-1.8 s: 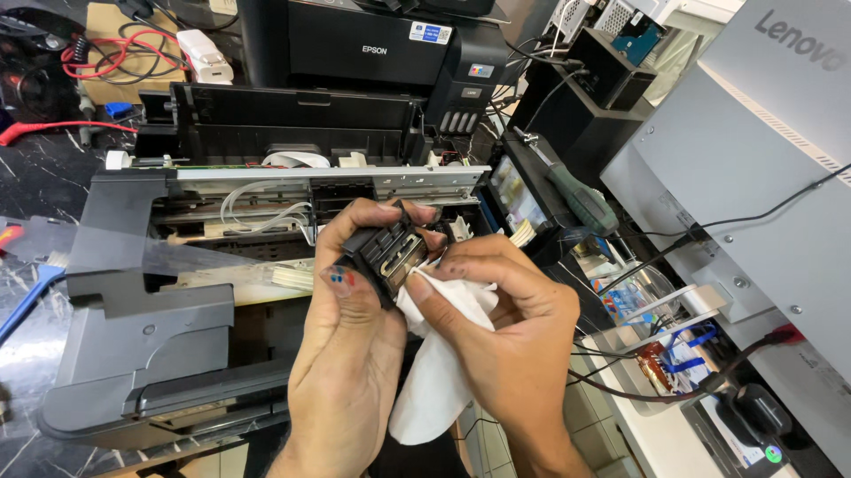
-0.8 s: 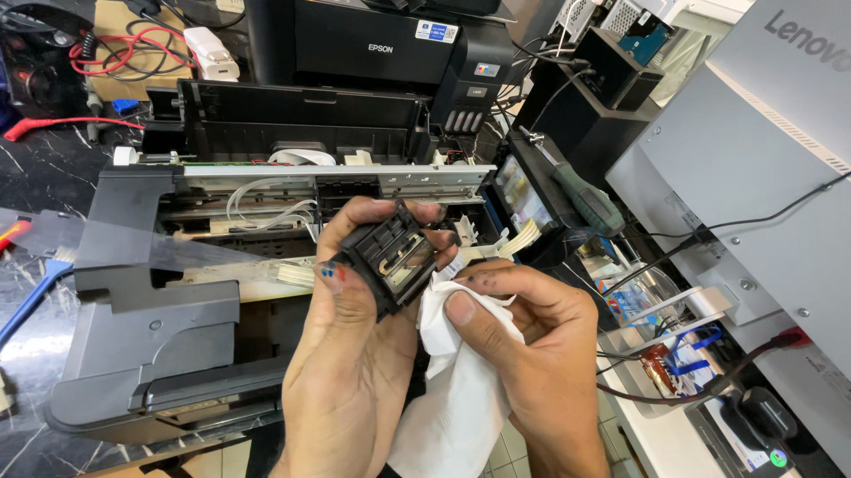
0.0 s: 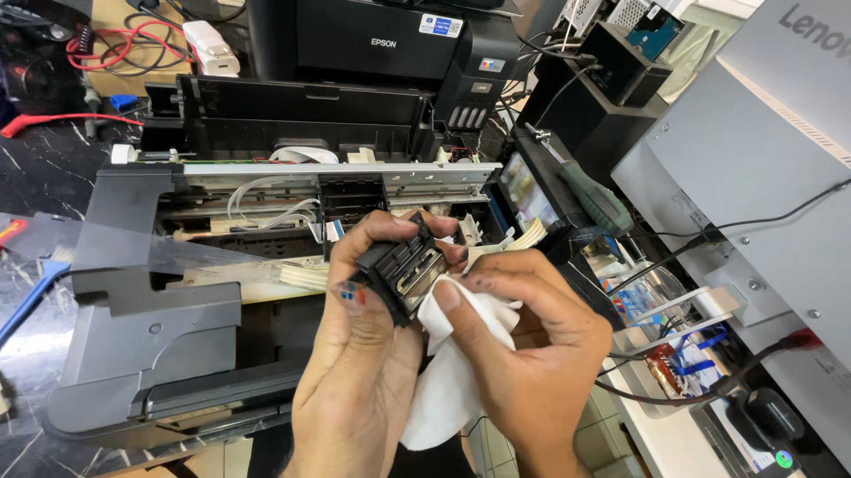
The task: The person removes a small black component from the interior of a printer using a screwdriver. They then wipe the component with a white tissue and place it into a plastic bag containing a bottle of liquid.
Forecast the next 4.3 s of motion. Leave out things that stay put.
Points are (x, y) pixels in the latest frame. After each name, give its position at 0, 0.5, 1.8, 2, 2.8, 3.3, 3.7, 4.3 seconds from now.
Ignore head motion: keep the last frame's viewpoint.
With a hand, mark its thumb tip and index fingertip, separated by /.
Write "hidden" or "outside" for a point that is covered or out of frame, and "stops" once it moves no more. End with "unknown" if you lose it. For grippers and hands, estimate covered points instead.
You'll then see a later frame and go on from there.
small black print head: (404, 272) (407, 266) (421, 291) (420, 290) (427, 292) (422, 276) (422, 276) (437, 230)
white tissue: (452, 356) (448, 362) (504, 371) (500, 373) (506, 376) (506, 337) (512, 342) (493, 340)
left hand: (361, 290)/(408, 237) (360, 281)/(410, 231) (366, 257)/(440, 246) (365, 258)/(444, 247) (375, 265)/(452, 260) (362, 230)/(427, 206) (360, 184)/(423, 185) (467, 286)/(440, 171)
right hand: (443, 289)/(460, 290) (435, 296)/(453, 294) (457, 312)/(474, 311) (453, 309)/(470, 308) (458, 317)/(475, 312) (486, 275)/(495, 267) (467, 283)/(479, 271) (493, 244)/(480, 247)

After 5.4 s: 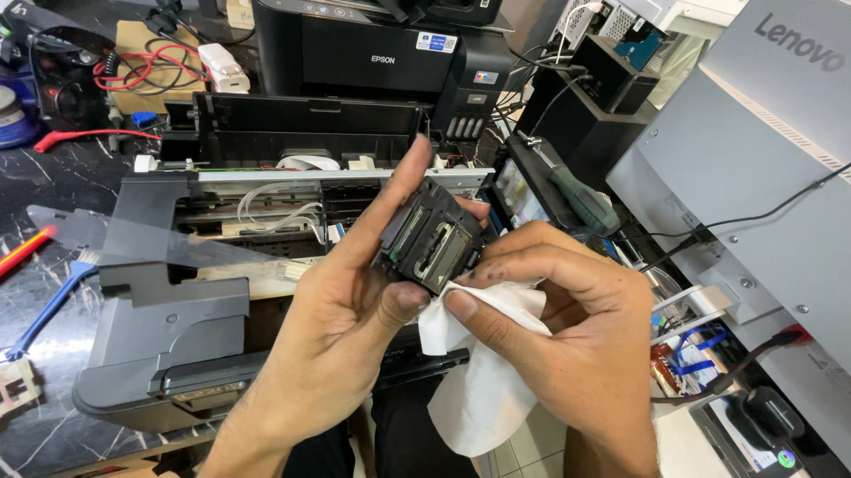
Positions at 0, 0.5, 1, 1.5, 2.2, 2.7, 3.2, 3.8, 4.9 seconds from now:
small black print head: (432, 239) (426, 247) (431, 259) (432, 264) (429, 263) (397, 254) (411, 263) (403, 256) (471, 227)
white tissue: (479, 365) (479, 371) (498, 365) (496, 370) (515, 345) (511, 351) (503, 342) (507, 346) (588, 217)
left hand: (413, 287)/(423, 148) (409, 294)/(419, 162) (424, 297)/(435, 176) (419, 301)/(440, 181) (415, 302)/(430, 176) (346, 237)/(414, 173) (366, 240)/(441, 196) (357, 229)/(432, 182) (444, 205)/(479, 188)
right hand: (448, 299)/(466, 285) (451, 306)/(466, 298) (456, 301)/(478, 291) (455, 311)/(478, 303) (479, 275)/(499, 266) (475, 284)/(491, 274) (448, 277)/(467, 274) (470, 277)/(489, 269) (606, 228)/(628, 192)

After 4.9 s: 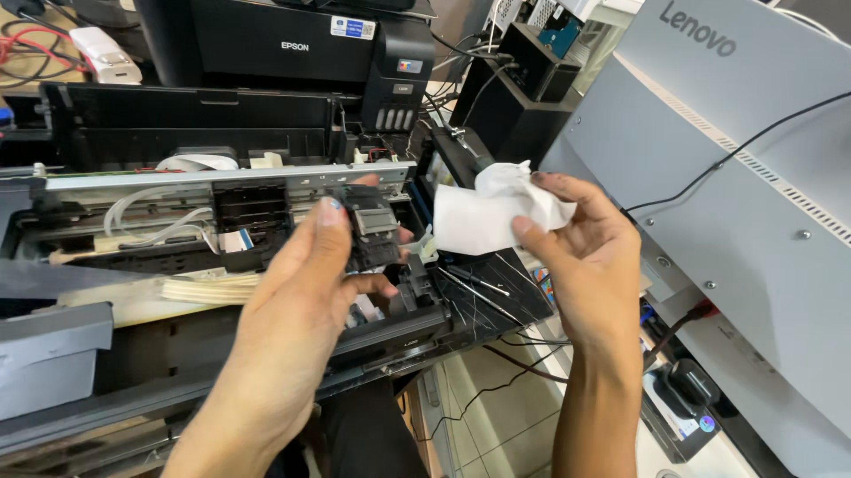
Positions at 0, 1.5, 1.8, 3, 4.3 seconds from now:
small black print head: (368, 227) (227, 214) (230, 216) (407, 328) (431, 57)
white tissue: (495, 210) (303, 151) (312, 122) (325, 134) (325, 134)
left hand: (328, 205)/(379, 183) (176, 196)/(227, 155) (181, 199)/(235, 160) (370, 317)/(429, 271) (446, 49)/(420, 55)
right hand: (519, 219)/(540, 182) (324, 138)/(287, 124) (299, 102)/(300, 89) (524, 398)/(489, 307) (492, 62)/(497, 65)

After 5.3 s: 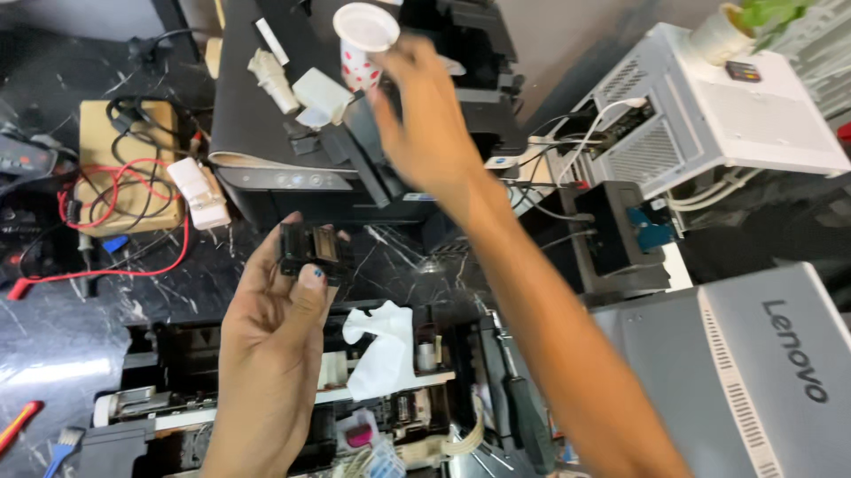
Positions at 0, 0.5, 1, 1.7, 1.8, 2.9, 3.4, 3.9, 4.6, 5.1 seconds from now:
small black print head: (315, 250) (283, 274) (355, 381) outside outside outside outside outside outside outside
white cup with red dots: (363, 45) (359, 45) (459, 356) outside outside outside (380, 469) outside outside outside
opened Epson L220 printer: (286, 418) (286, 418) (286, 418) (286, 418) (286, 418) (270, 439) (270, 432) (259, 457) stops
left hand: (318, 278)/(297, 221) (280, 296)/(270, 246) (337, 403)/(353, 352) outside outside outside outside outside outside outside
right hand: (377, 97)/(373, 62) (403, 56)/(393, 59) (479, 388)/(481, 388) outside outside outside outside/(394, 473) outside outside outside

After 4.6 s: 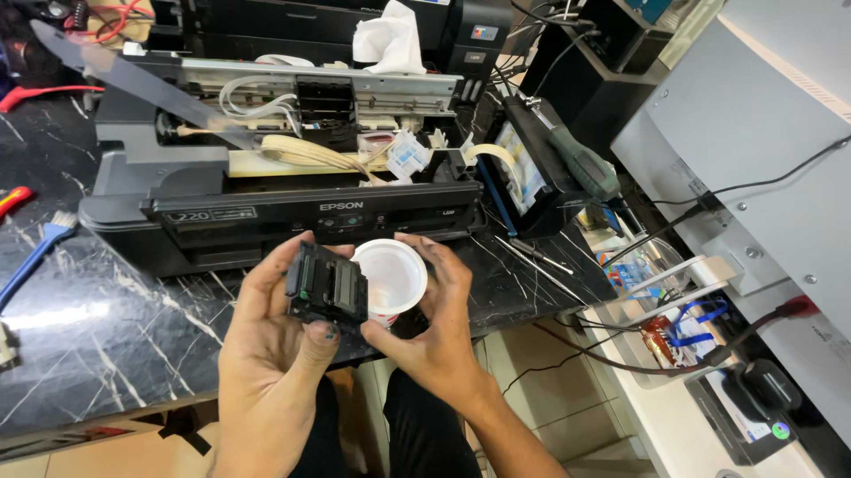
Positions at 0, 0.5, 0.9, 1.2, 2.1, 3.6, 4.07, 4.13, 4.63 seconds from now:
small black print head: (328, 285) (283, 281) (208, 309) (203, 320) (215, 350) (217, 339) stops
left hand: (325, 317)/(302, 236) (279, 314)/(253, 237) (175, 337)/(204, 271) (231, 346)/(159, 292) (221, 386)/(193, 315) (258, 322)/(255, 258) (199, 347)/(166, 291) (212, 350)/(183, 297) (261, 389)/(253, 346)
right hand: (364, 322)/(427, 245) (349, 347)/(425, 248) (353, 375)/(434, 245) (336, 424)/(401, 374) (230, 383)/(233, 308) (245, 471)/(244, 312) outside/(277, 410) outside/(285, 417) outside/(257, 397)

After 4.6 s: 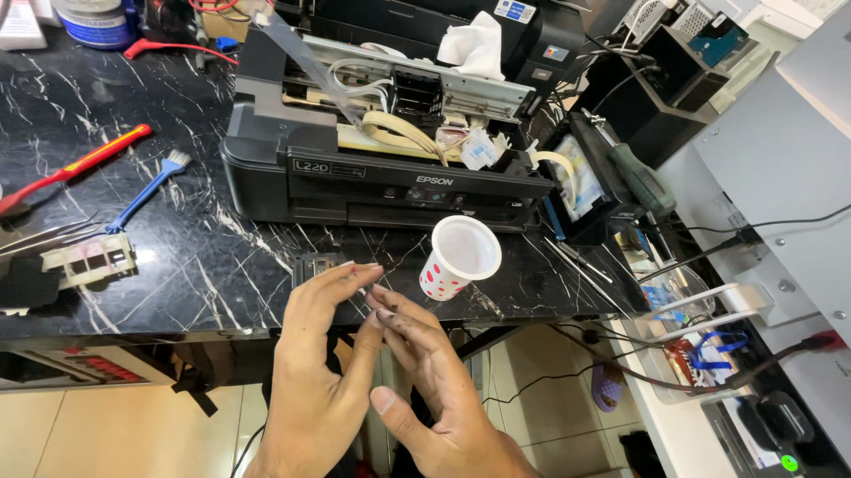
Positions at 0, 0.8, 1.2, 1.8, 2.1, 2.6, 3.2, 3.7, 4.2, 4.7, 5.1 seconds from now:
white bottle with attached plastic bag: hidden outside outside (193, 200) (188, 199) (164, 210) (173, 205) (163, 213) (169, 206) (178, 213) (171, 229)
left hand: (371, 317)/(373, 278) outside outside (258, 239)/(148, 171) (263, 241)/(146, 176) (243, 248)/(188, 262) (227, 245)/(219, 256) (164, 280)/(141, 280) (150, 234)/(149, 242) (167, 198)/(110, 220) (208, 87)/(147, 98)
right hand: (378, 393)/(381, 317) (178, 295)/(164, 210) (164, 227)/(168, 140) (249, 249)/(279, 154) (252, 246)/(276, 157) (195, 221)/(207, 91) (169, 228)/(197, 122) (164, 231)/(196, 128) (149, 322)/(261, 147) (161, 268)/(247, 165) (148, 274)/(234, 172)

